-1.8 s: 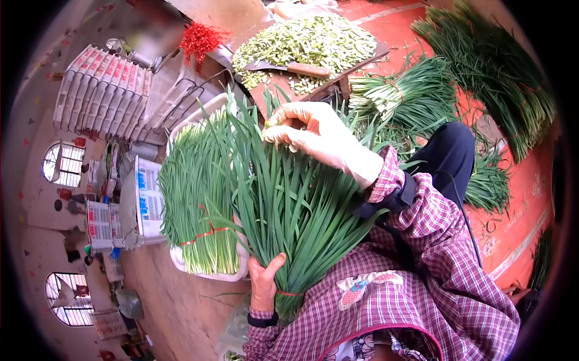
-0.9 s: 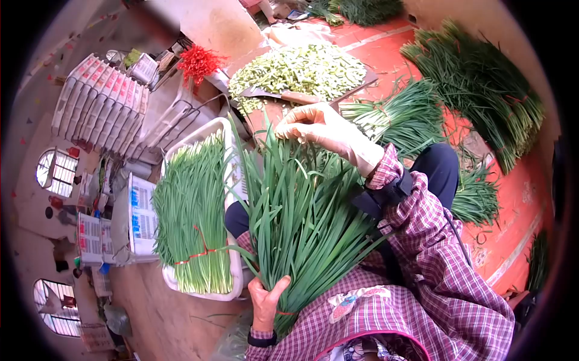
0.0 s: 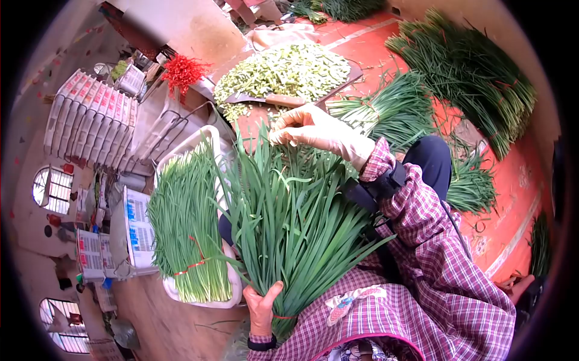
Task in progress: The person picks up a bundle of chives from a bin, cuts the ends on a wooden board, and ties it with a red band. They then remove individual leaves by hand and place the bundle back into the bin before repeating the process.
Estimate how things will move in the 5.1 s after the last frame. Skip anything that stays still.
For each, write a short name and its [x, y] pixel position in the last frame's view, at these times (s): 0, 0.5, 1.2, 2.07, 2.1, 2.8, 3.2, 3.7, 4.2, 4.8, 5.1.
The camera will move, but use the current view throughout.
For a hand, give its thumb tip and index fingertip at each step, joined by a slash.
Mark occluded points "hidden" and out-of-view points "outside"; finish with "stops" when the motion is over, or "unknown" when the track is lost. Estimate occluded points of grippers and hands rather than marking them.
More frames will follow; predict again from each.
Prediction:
bundle of green chives tied with a red band: [292, 235] [290, 234] [299, 231] [308, 238] [308, 237] [306, 241] [305, 236] [300, 229] [298, 230] [288, 233] [282, 235]
left hand: [279, 281]/[274, 274] [281, 279]/[277, 273] [284, 275]/[281, 268] [289, 273]/[283, 264] [289, 273]/[283, 264] [290, 271]/[283, 260] [291, 269]/[285, 260] [285, 269]/[281, 260] [281, 268]/[278, 259] [268, 272]/[265, 261] [264, 275]/[258, 260]
right hand: [276, 139]/[272, 137] [272, 124]/[270, 126] [282, 107]/[273, 91] [273, 202]/[271, 196] [273, 203]/[271, 197] [258, 234]/[223, 206] [251, 224]/[251, 221] [293, 80]/[292, 83] [275, 198]/[277, 181] [310, 96]/[318, 96] [272, 155]/[272, 153]

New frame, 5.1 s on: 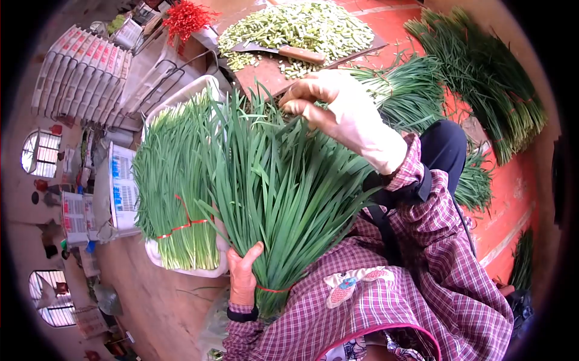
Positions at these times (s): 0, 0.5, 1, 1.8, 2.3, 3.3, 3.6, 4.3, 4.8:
bundle of green chives tied with a red band: [282, 200] [278, 207] [280, 208] [281, 206] [277, 205] [263, 216] stops
left hand: [259, 244]/[253, 227] [256, 251]/[253, 236] [255, 253]/[246, 232] [256, 253]/[245, 232] [256, 251]/[248, 235] [239, 250]/[232, 237] [239, 248]/[233, 237] [242, 240]/[237, 229] [242, 241]/[237, 230]
right hand: [292, 106]/[292, 104] [262, 124]/[251, 119] [270, 139]/[260, 134] [286, 98]/[286, 94] [262, 96]/[262, 91] [287, 226]/[276, 208] [295, 220]/[283, 208] [269, 226]/[273, 214] [276, 183]/[284, 185]

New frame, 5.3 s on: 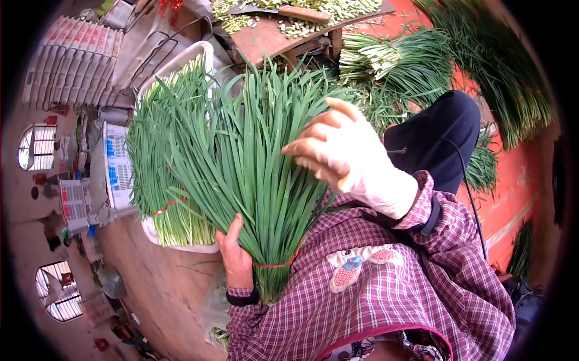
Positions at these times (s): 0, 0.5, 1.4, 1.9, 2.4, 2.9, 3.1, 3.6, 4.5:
left hand: [235, 215]/[229, 204] [244, 217]/[233, 200] [237, 194]/[220, 187] [238, 195]/[217, 190] [240, 195]/[218, 192] [243, 193]/[217, 195] [244, 194]/[217, 194] [246, 193]/[217, 192] [250, 194]/[226, 194]
right hand: [306, 165]/[292, 145] [277, 194]/[265, 172] [279, 187]/[277, 171] [268, 142]/[266, 130] [264, 143]/[269, 141] [322, 70]/[310, 70] [274, 115]/[276, 117] [312, 59]/[301, 57] [220, 138]/[220, 122]

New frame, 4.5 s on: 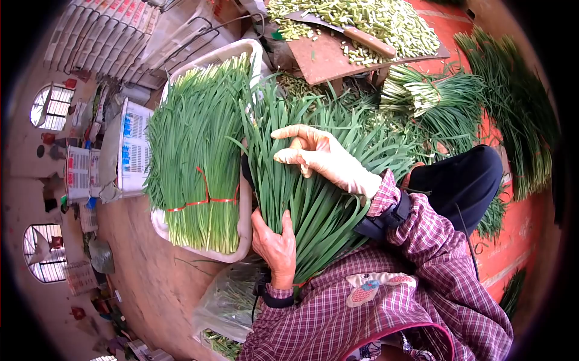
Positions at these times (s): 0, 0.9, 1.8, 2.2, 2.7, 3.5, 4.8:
bundle of green chives tied with a red band: [309, 194] [306, 191] [311, 192] [310, 198] [305, 200] stops
right hand: [278, 156]/[275, 136] [336, 43]/[323, 42] [337, 58]/[331, 57] [315, 189]/[316, 181] [310, 197]/[317, 193] [298, 201]/[289, 194] [309, 203]/[314, 196]

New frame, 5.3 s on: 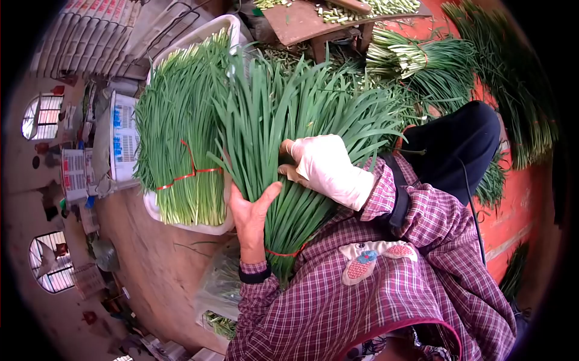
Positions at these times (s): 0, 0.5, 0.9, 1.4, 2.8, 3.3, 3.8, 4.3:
bundle of green chives tied with a red band: [285, 162] [294, 162] [279, 159] [269, 161] [263, 165] [267, 161] stops
left hand: [274, 179]/[258, 165] [273, 171]/[264, 155] [245, 186]/[235, 172] [245, 192]/[228, 175] [233, 185]/[221, 174] [246, 183]/[231, 168] stops
right hand: [284, 168]/[291, 156] [314, 171]/[321, 157] [364, 112]/[364, 90] [286, 197]/[269, 168] [289, 186]/[281, 157] [285, 130]/[282, 121] [240, 109]/[238, 95] [238, 109]/[242, 98]

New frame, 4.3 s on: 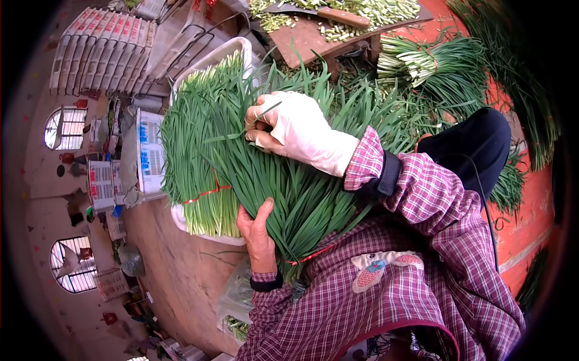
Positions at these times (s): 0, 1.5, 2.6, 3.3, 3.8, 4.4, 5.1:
bundle of green chives tied with a red band: [288, 176] [310, 168] [303, 173] [304, 173] [306, 174] [291, 167] [288, 174]
right hand: [253, 135]/[256, 124] [379, 128]/[375, 127] [343, 149]/[345, 142] [351, 90]/[351, 87] [363, 61]/[368, 63] [356, 146]/[346, 120] [334, 204]/[327, 177]

